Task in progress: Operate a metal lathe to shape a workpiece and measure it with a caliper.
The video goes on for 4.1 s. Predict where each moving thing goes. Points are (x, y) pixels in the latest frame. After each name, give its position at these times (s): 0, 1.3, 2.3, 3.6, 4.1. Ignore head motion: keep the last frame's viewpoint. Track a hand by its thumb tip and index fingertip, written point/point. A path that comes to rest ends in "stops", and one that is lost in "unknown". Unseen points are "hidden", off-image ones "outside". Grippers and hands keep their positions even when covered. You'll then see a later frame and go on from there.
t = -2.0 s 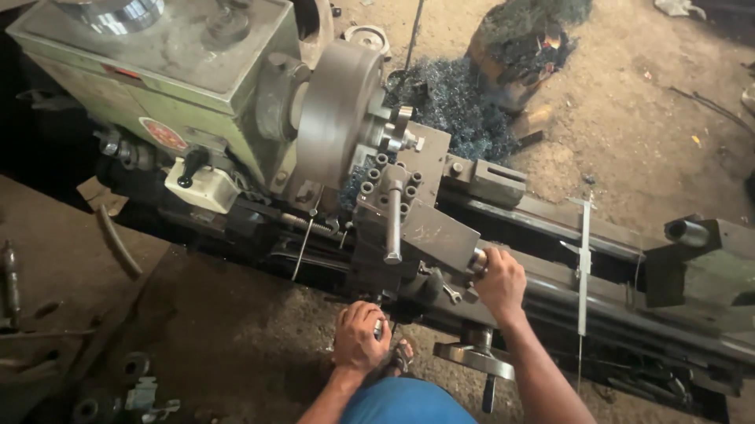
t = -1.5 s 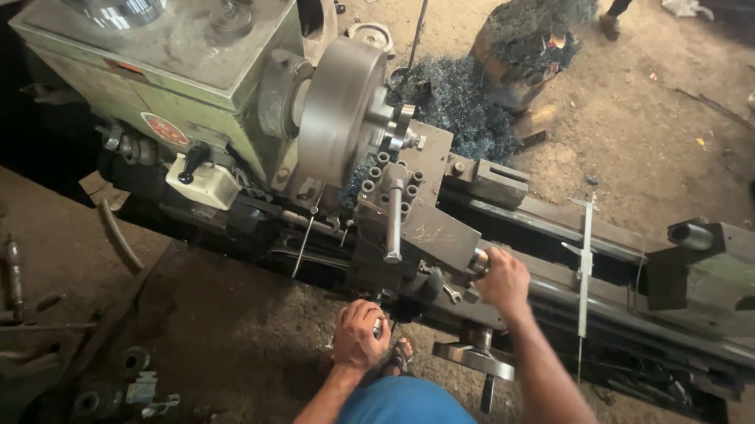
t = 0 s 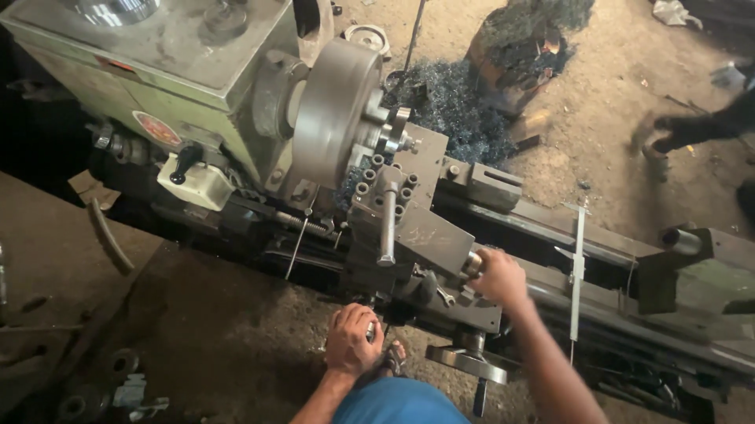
right hand: (469, 286)/(471, 264) (471, 282)/(471, 261) (469, 277)/(472, 254) (474, 285)/(482, 257) (482, 287)/(496, 261)

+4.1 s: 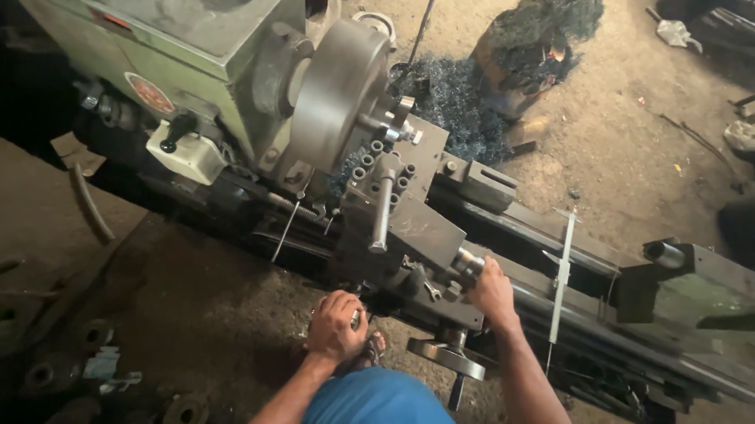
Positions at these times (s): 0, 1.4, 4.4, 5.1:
steel vernier caliper: (563, 274) (563, 274) (564, 260) (548, 199)
right hand: (470, 283)/(486, 259) (476, 290)/(480, 282) (557, 280)/(571, 277) (568, 249)/(580, 229)

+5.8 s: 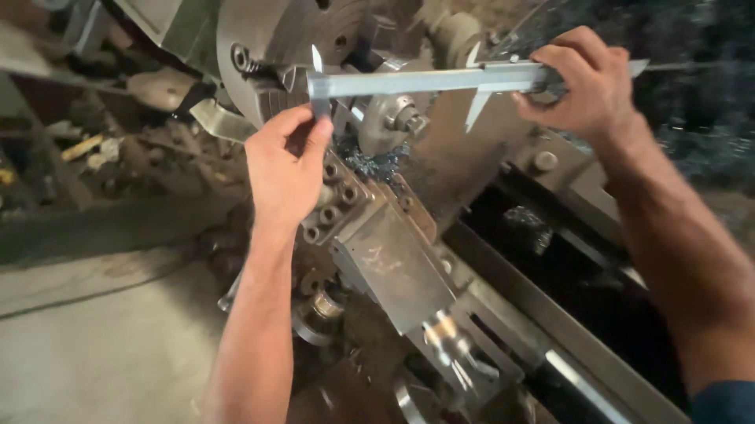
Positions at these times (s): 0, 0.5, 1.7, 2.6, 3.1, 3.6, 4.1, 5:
steel vernier caliper: (472, 79) (451, 77) (423, 82) (425, 80) (418, 78) (416, 79) (412, 79) (409, 81)
left hand: (325, 125)/(323, 121) (352, 143)/(344, 140) (339, 157)/(326, 152) (349, 151)/(338, 149) (342, 153)/(329, 147) (341, 153)/(329, 145) (339, 153)/(328, 145) (334, 158)/(322, 148)
right hand: (522, 84)/(542, 55) (507, 71)/(512, 32) (486, 57)/(472, 33) (481, 62)/(464, 36) (481, 59)/(463, 32) (477, 60)/(459, 34) (479, 61)/(456, 39) (477, 60)/(458, 33)

